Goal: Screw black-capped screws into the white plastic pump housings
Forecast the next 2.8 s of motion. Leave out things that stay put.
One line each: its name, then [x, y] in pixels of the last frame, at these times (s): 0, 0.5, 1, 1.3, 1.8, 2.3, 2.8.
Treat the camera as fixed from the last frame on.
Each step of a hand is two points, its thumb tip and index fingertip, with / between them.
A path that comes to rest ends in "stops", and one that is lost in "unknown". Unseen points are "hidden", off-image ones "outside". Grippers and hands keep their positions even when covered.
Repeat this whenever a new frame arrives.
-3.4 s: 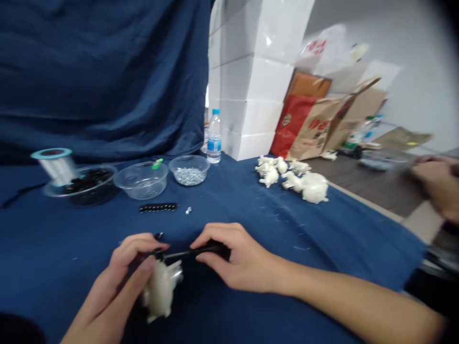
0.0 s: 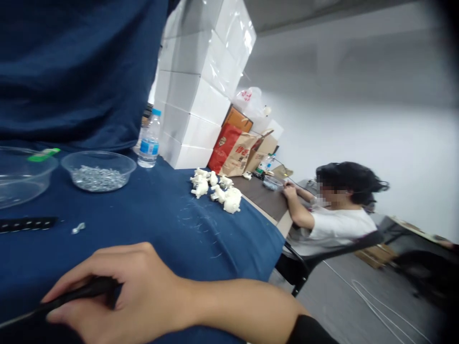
black-handled screwdriver: hidden hidden [85, 267] [68, 287] [69, 289] [58, 302] [64, 302]

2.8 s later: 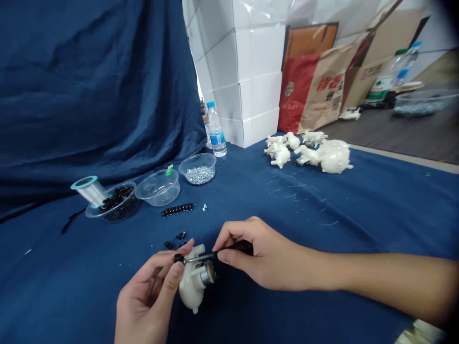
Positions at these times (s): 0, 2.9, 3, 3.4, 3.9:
black-handled screwdriver: [222, 251] [228, 255] [240, 244] [216, 254] [227, 250]
right hand: [219, 254]/[217, 257] [216, 246]/[221, 255] [215, 253]/[217, 246] [224, 254]/[214, 255] [222, 260]/[212, 246]

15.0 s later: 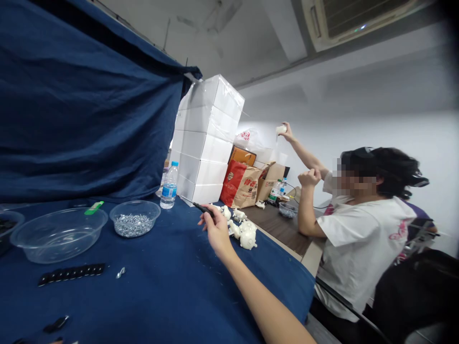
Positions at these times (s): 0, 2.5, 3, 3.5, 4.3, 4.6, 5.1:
white pump housing with Y-shaped tube: hidden [291, 229] [227, 244] [113, 308] outside [77, 342] outside
right hand: [203, 209]/[201, 206] [286, 222]/[295, 225] [202, 242]/[239, 238] [107, 289]/[112, 298] [81, 321]/[54, 338] [77, 326]/[71, 320] [89, 331]/[77, 337]

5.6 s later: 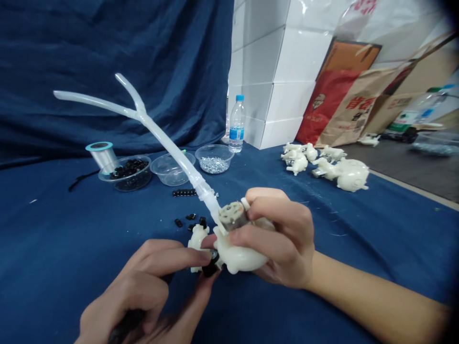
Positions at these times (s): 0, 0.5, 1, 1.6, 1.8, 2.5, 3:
black-handled screwdriver: [123, 328] [125, 298] [108, 230] [116, 226] [119, 224] [103, 228] [107, 225]
white pump housing with Y-shaped tube: [241, 248] [252, 259] [239, 280] [237, 276] [238, 277] [237, 262] [232, 255]
left hand: [200, 270]/[162, 327] [199, 272]/[157, 308] [175, 222]/[130, 244] [176, 222]/[143, 232] [174, 221]/[155, 215] [171, 223]/[128, 243] [168, 219]/[133, 236]
right hand: [238, 230]/[231, 234] [231, 239]/[244, 251] [218, 261]/[234, 278] [216, 259]/[231, 278] [215, 259]/[232, 279] [210, 258]/[224, 240] [208, 256]/[214, 226]

